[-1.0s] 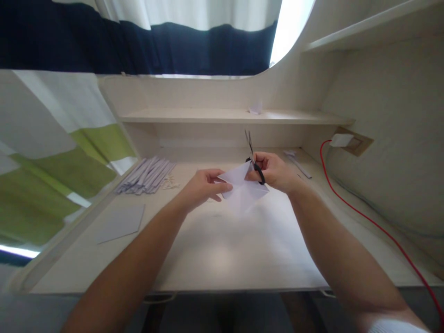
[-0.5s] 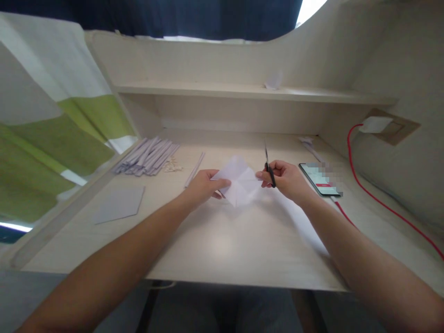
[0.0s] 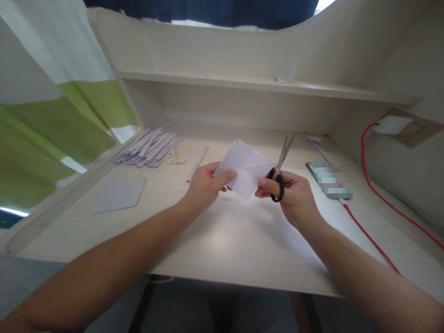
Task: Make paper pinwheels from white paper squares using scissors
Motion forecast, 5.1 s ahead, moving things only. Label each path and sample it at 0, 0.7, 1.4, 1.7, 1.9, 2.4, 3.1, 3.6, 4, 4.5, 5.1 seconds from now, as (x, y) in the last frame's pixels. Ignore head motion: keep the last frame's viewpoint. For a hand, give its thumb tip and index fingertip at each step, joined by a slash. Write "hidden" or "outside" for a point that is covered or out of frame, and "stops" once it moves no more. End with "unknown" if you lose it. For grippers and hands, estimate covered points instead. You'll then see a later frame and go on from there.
white paper square with diagonal cuts: (243, 169) (241, 188) (230, 173) (230, 171) (231, 174) (235, 178) (237, 179) (237, 179) (237, 179) (246, 194) (238, 191)
black-handled scissors: (279, 169) (271, 176) (269, 193) (264, 197) (265, 203) stops
left hand: (238, 174)/(236, 175) (244, 189)/(240, 186) (234, 173)/(230, 170) (234, 172)/(230, 169) (236, 174)/(232, 170) (240, 177)/(239, 174) (245, 183)/(241, 174) (243, 182)/(239, 174) (244, 182)/(240, 175) (249, 196)/(246, 196) (241, 192)/(237, 191)
right hand: (258, 179)/(260, 182) (252, 190)/(258, 196) (274, 205)/(283, 210) (268, 193)/(271, 196) (261, 187)/(259, 181) (255, 198)/(251, 197) (254, 199)/(257, 197) (253, 198)/(258, 195) (252, 197)/(263, 192) (259, 183)/(269, 185) (257, 194)/(261, 196)

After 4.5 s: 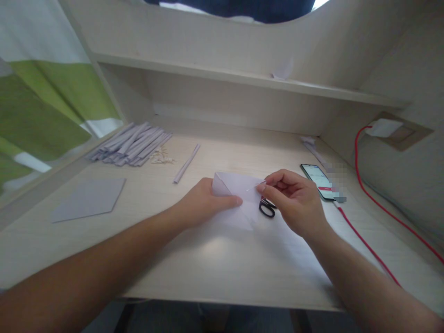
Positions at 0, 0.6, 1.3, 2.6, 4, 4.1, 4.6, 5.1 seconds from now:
white paper square with diagonal cuts: (240, 199) (231, 195) (219, 204) (219, 208) (224, 216) (227, 221) (246, 177) (241, 171)
left hand: (243, 201)/(239, 200) (234, 197)/(230, 195) (221, 206)/(220, 201) (222, 210)/(221, 207) (226, 217)/(223, 214) (228, 220)/(226, 215) (239, 193)/(239, 187) (240, 180)/(234, 186)
right hand: (255, 187)/(266, 189) (252, 198)/(256, 200) (251, 219)/(246, 215) (246, 222)/(243, 219) (235, 214)/(240, 208) (233, 210)/(239, 213) (261, 172)/(264, 183) (247, 186)/(247, 188)

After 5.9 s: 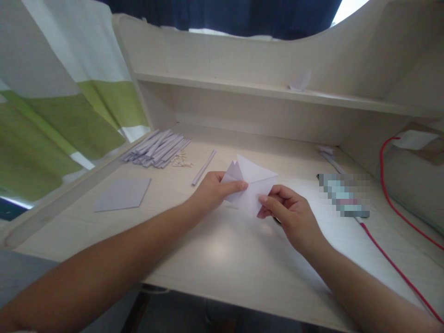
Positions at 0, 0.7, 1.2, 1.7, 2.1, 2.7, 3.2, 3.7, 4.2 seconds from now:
white paper square with diagonal cuts: (249, 185) (247, 181) (247, 181) (248, 181) (249, 181) (250, 183) (250, 186) (250, 186) (257, 194)
left hand: (252, 186)/(244, 189) (251, 184)/(244, 184) (250, 183)/(243, 185) (249, 182)/(243, 187) (250, 183)/(243, 188) (252, 185)/(243, 190) (254, 188)/(244, 192) (252, 190)/(245, 192) (256, 196)/(252, 186)
right hand: (260, 196)/(267, 197) (257, 212)/(256, 209) (259, 216)/(256, 211) (258, 214)/(256, 211) (257, 213)/(256, 210) (258, 215)/(257, 214) (259, 216)/(260, 214) (274, 193)/(282, 187) (264, 197)/(265, 196)

